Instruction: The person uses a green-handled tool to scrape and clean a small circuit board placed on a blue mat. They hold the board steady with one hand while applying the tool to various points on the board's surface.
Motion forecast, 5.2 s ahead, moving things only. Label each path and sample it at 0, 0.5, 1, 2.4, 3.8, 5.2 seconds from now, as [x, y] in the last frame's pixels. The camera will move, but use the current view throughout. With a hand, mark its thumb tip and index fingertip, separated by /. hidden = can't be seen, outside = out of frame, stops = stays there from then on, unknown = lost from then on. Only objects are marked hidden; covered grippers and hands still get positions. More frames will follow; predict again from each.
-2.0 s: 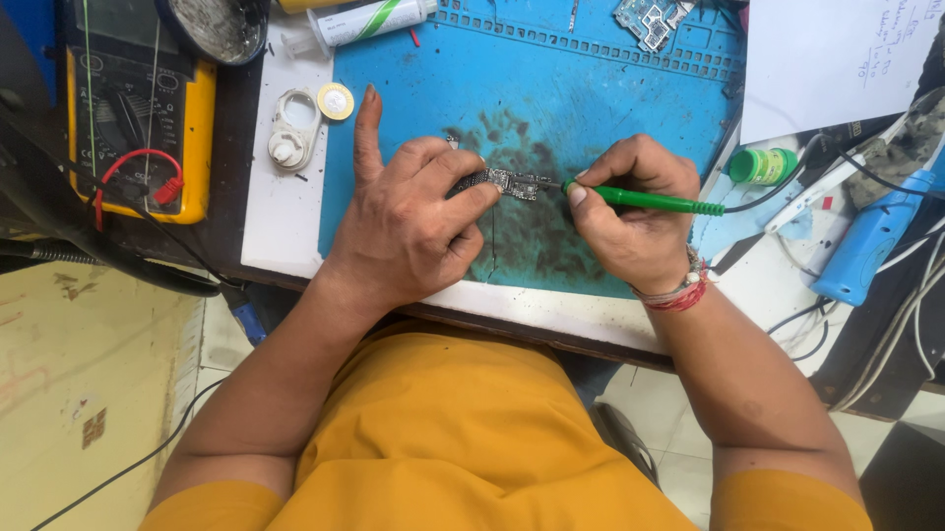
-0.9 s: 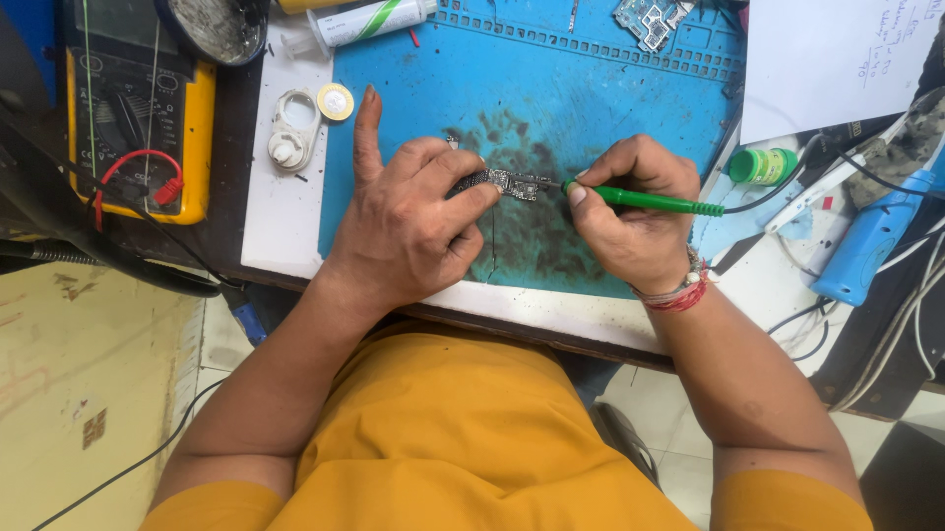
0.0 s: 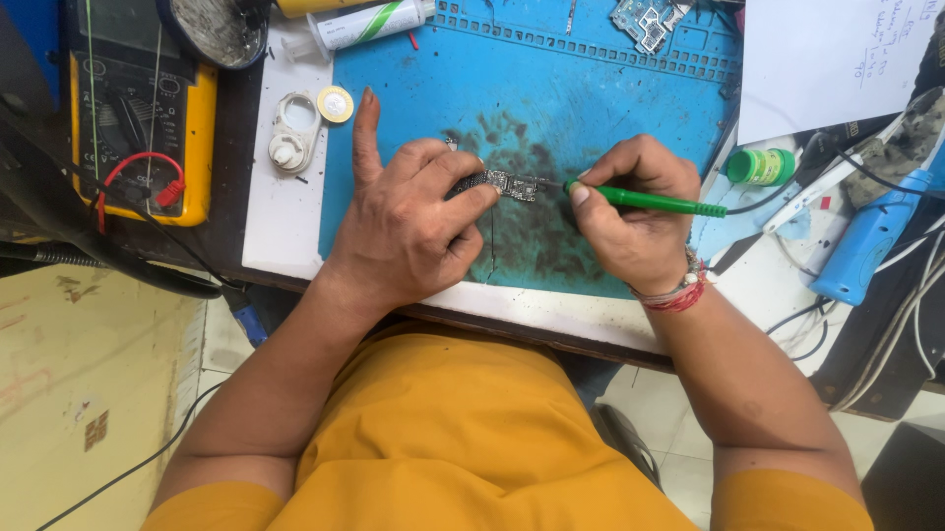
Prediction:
green-handled soldering tool: [619, 196] [618, 176] [617, 193] [608, 202] [613, 176] [611, 206]
left hand: [467, 215]/[488, 196] [484, 209]/[492, 198] [489, 206]/[491, 198] [488, 208]/[490, 195] [470, 211]/[486, 193] [494, 234]/[494, 202]
right hand: [581, 183]/[594, 185] [582, 165]/[601, 157] [581, 184]/[595, 183] [568, 193]/[581, 189] [577, 169]/[594, 160] [576, 192]/[589, 191]

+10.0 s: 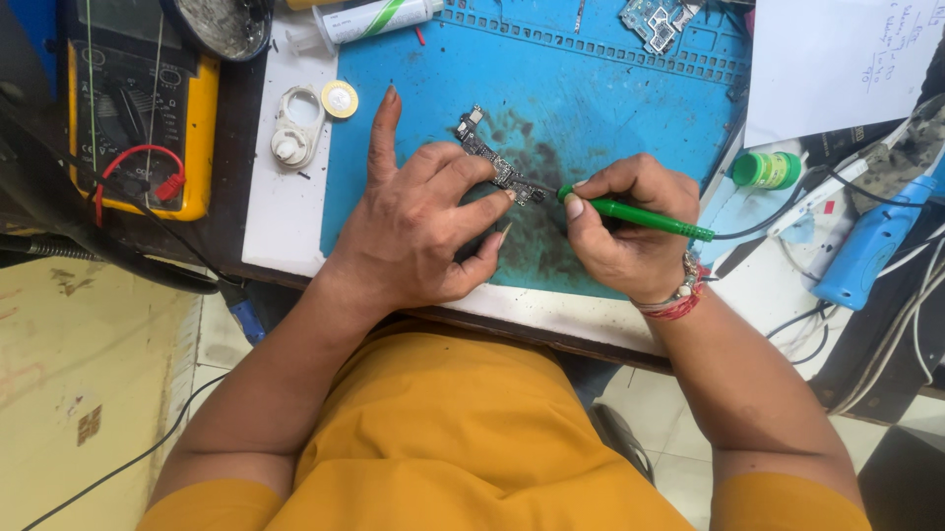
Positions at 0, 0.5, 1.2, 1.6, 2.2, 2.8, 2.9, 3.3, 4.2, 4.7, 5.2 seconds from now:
green-handled soldering tool: [613, 208] [612, 210] [609, 210] [608, 210] [612, 208] [612, 208] [611, 208] [613, 209] [617, 205] [618, 205] [633, 189]
right hand: [577, 194]/[592, 194] [576, 195]/[591, 195] [573, 196]/[588, 196] [573, 196]/[588, 196] [575, 195]/[590, 195] [576, 194]/[592, 194] [576, 193]/[592, 193] [578, 193]/[593, 192] [579, 189]/[594, 191] [581, 187]/[596, 189] [606, 170]/[622, 165]

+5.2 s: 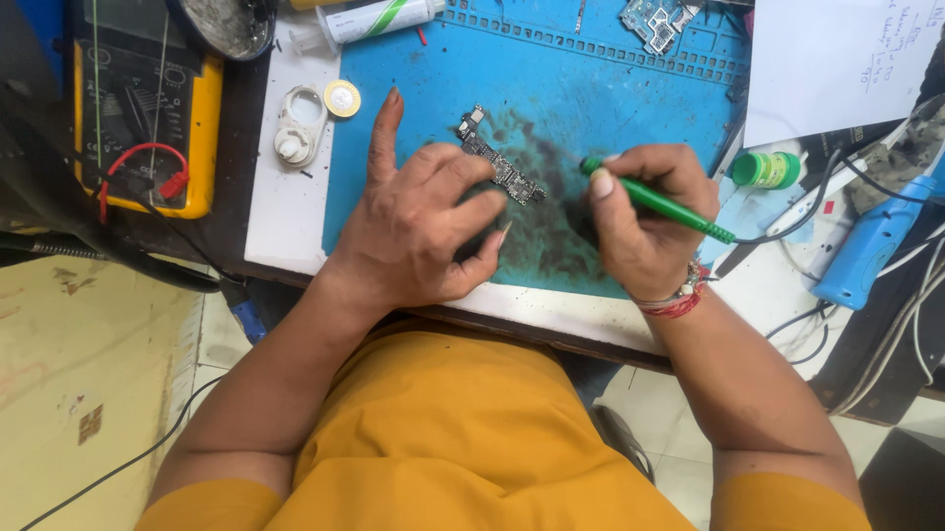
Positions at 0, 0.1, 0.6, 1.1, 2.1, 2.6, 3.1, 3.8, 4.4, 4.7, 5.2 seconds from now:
green-handled soldering tool: [632, 189] [643, 169] [679, 158] [636, 184] [612, 199] [610, 201] [609, 200] [611, 197] [608, 193] [608, 193] [620, 196]
small narrow black circuit board: [498, 164] [498, 162] [517, 149] [514, 164] stops
left hand: [497, 230]/[491, 201] [502, 218]/[476, 186] [511, 199]/[514, 137] [491, 199]/[495, 152] [493, 207]/[491, 183] stops
right hand: [604, 170]/[620, 165] [617, 159]/[632, 153] [666, 143]/[679, 132] [601, 166]/[617, 163] [573, 186]/[590, 186] [573, 189]/[590, 189] [573, 187]/[591, 187] [573, 187]/[587, 187] [572, 183]/[587, 180] [572, 183]/[587, 180] [581, 185]/[596, 182]

